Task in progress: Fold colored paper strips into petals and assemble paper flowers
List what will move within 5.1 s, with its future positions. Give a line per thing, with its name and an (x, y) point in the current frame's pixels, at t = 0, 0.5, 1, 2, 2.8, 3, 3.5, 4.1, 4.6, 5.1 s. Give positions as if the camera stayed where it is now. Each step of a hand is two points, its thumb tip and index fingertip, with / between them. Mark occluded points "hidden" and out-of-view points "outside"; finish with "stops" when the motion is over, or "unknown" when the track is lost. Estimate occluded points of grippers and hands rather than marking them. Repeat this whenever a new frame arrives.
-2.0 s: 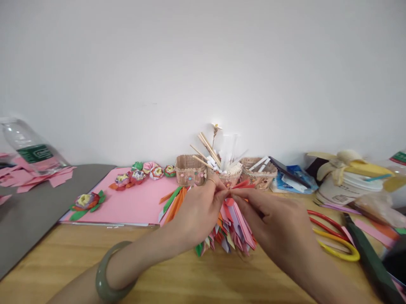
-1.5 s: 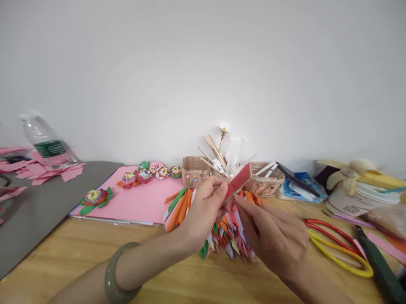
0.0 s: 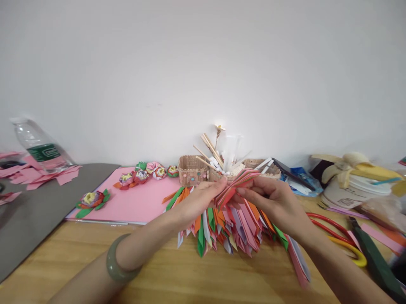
left hand: (229, 178)/(238, 203) (233, 184)/(243, 201) (230, 182)/(235, 194) (236, 189)/(236, 188) (238, 189)/(239, 189) (236, 191)/(236, 194) (230, 196)/(232, 201) (225, 195)/(225, 202) (225, 171)/(237, 187) (229, 187)/(230, 187)
right hand: (237, 189)/(237, 200) (238, 184)/(237, 178) (241, 191)/(238, 200) (248, 198)/(236, 190) (242, 188)/(242, 189) (237, 186)/(245, 162) (236, 197)/(226, 189) (240, 193)/(233, 196) (237, 186)/(236, 195) (239, 191)/(231, 194)

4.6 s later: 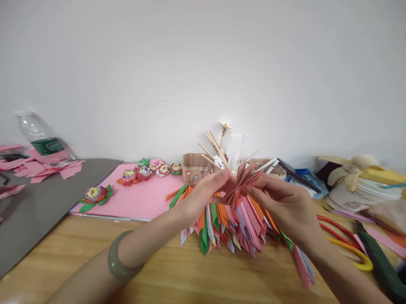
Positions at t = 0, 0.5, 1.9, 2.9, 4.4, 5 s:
bundle of folded red paper petals: (239, 187) (234, 189) (241, 198) (238, 194) (239, 184) (242, 186)
left hand: (234, 171)/(245, 187) (236, 186)/(238, 187) (241, 195)/(243, 197) (239, 191)/(245, 191) (239, 184)/(236, 184) (242, 190)/(242, 189)
right hand: (245, 186)/(244, 195) (248, 191)/(239, 194) (259, 202)/(248, 196) (255, 197)/(245, 194) (252, 193)/(250, 210) (247, 190)/(238, 188)

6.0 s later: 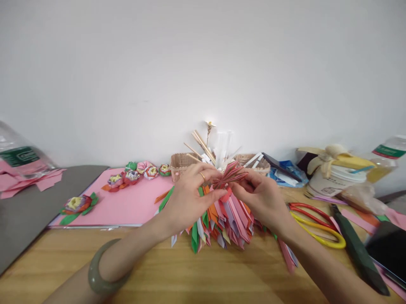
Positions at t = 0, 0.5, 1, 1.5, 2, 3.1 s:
bundle of folded red paper petals: (225, 180) (221, 183) (219, 187) (219, 185) (219, 186) (254, 230)
left hand: (223, 189)/(225, 179) (214, 177)/(218, 183) (218, 181)/(217, 176) (221, 181)/(223, 187) (223, 185)/(226, 187) (264, 241)/(255, 227)
right hand: (231, 183)/(229, 189) (230, 185)/(228, 189) (229, 189)/(226, 194) (229, 189)/(226, 193) (233, 189)/(228, 193) (270, 242)/(259, 233)

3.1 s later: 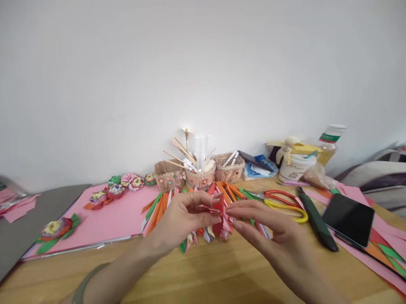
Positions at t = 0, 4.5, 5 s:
bundle of folded red paper petals: (219, 215) (214, 202) (213, 200)
left hand: (226, 221)/(220, 212) (218, 203)/(214, 203) (214, 201)/(217, 195)

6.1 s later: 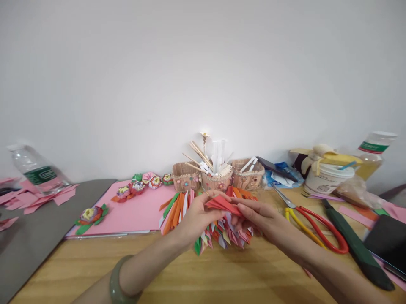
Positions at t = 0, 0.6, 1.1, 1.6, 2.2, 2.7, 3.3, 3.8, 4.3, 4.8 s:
bundle of folded red paper petals: (225, 205) (229, 218) (233, 223) (234, 225) (232, 222) (229, 210) (231, 212) (233, 214) (234, 215) (233, 218)
left hand: (226, 212)/(228, 199) (233, 223)/(234, 220) (235, 230)/(227, 221) (233, 226)/(228, 219) (237, 224)/(240, 226) (239, 217)/(235, 208) (241, 228)/(235, 208) (230, 227)/(241, 200) (226, 218)/(229, 215) (224, 217)/(229, 220)
right hand: (236, 204)/(224, 205) (233, 215)/(240, 223) (231, 223)/(238, 231) (232, 216)/(240, 226) (246, 202)/(238, 207) (230, 232)/(231, 200) (238, 218)/(234, 215) (243, 220)/(238, 224) (243, 220)/(236, 223) (240, 219)/(234, 222)

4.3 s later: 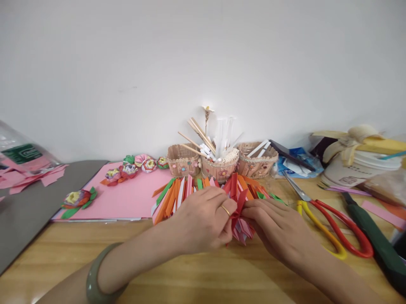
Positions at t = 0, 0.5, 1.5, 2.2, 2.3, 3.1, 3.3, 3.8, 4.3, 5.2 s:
bundle of folded red paper petals: (239, 211) (237, 213) (234, 217) (235, 219) (240, 218) (245, 222) (245, 222) (248, 228) (240, 226) (241, 244)
left hand: (229, 215)/(232, 210) (226, 212)/(231, 214) (229, 190)/(229, 198) (243, 226)/(247, 218) (245, 225)/(248, 215) (240, 222)/(255, 220) (238, 223)/(254, 222) (243, 225)/(251, 225) (242, 232)/(238, 228) (245, 232)/(237, 221)
right hand: (250, 218)/(240, 219) (247, 217)/(238, 217) (244, 210)/(232, 206) (251, 218)/(241, 208) (255, 221)/(244, 209) (260, 232)/(246, 226) (261, 232)/(248, 228) (259, 231)/(258, 243) (251, 228)/(254, 235) (244, 217)/(250, 223)

